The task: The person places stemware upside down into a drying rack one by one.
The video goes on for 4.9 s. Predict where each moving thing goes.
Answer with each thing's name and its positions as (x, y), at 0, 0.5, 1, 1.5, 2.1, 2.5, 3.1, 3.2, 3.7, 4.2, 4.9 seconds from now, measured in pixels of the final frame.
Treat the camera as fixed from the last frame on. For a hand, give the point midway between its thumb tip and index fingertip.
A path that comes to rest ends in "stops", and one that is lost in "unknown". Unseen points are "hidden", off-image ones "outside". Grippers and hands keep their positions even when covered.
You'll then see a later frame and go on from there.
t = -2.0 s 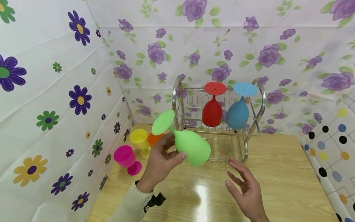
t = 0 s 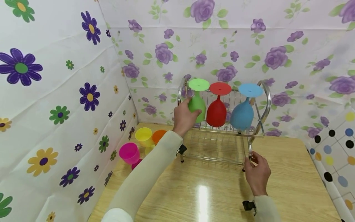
pink plastic goblet: (131, 155) (131, 155) (131, 155) (131, 155) (131, 155) (131, 155) (131, 155) (132, 153) (132, 154) (133, 154) (152, 151)
left hand: (194, 104) (194, 105) (194, 104) (183, 107) (158, 125) (142, 141) (127, 150) (124, 151) (127, 154) (129, 154) (146, 151)

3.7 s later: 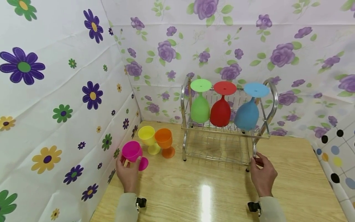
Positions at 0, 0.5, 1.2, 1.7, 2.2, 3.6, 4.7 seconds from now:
pink plastic goblet: (134, 154) (135, 153) (153, 152) (168, 155) (185, 158) (220, 173) (231, 160)
left hand: (130, 152) (132, 153) (149, 150) (163, 152) (180, 156) (220, 174) (209, 168)
right hand: (250, 153) (250, 153) (252, 154) (254, 157) (243, 159) (225, 174) (244, 167)

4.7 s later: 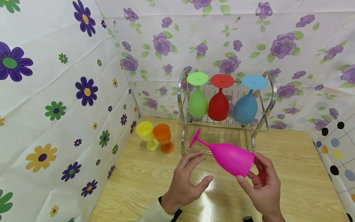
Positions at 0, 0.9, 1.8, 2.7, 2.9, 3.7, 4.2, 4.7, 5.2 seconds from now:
pink plastic goblet: (227, 156) (218, 164) (217, 158) (230, 156) (232, 153) (236, 144) stops
left hand: (207, 164) (209, 160) (211, 155) (227, 154) (228, 152) (232, 143) (232, 142) (233, 142) (228, 143)
right hand: (242, 162) (232, 168) (243, 155) (250, 145) stops

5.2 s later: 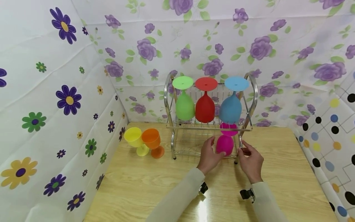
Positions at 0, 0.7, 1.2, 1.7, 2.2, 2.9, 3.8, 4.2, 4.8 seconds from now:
orange plastic goblet: (153, 142) (153, 142) (153, 142) (153, 142) (152, 141) (152, 141) (145, 148) (150, 152) (166, 157)
left hand: (217, 142) (199, 143) (173, 144) (149, 143) (150, 141) (150, 140) (143, 146) (149, 150) (165, 155)
right hand: (237, 143) (237, 143) (236, 143) (236, 143) (236, 143) (236, 143) (236, 146) (235, 150) (225, 156)

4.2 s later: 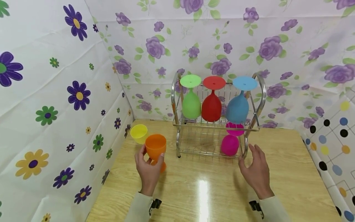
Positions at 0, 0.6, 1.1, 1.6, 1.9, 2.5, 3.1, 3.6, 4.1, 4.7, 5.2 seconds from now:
orange plastic goblet: (156, 150) (172, 155) (181, 163) (199, 175) (206, 181) (209, 177) (207, 168) (206, 169) (205, 173) (207, 165) (206, 160)
left hand: (154, 148) (171, 153) (183, 161) (200, 174) (209, 181) (210, 178) (194, 170) (192, 167) (195, 167) (198, 160) (202, 156)
right hand: (241, 150) (231, 156) (223, 165) (212, 177) (211, 181) (214, 180) (220, 175) (222, 174) (221, 175) (227, 167) (235, 156)

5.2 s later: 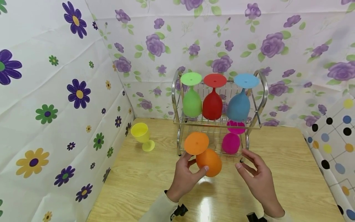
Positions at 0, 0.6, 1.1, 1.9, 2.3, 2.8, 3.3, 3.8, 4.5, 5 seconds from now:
orange plastic goblet: (206, 158) (208, 153) (210, 146) (212, 139) stops
left hand: (203, 155) (207, 153) (207, 145) (209, 136) (208, 135) (209, 137) (207, 136) (199, 137) (177, 140) (154, 141)
right hand: (236, 155) (242, 146) (243, 143) stops

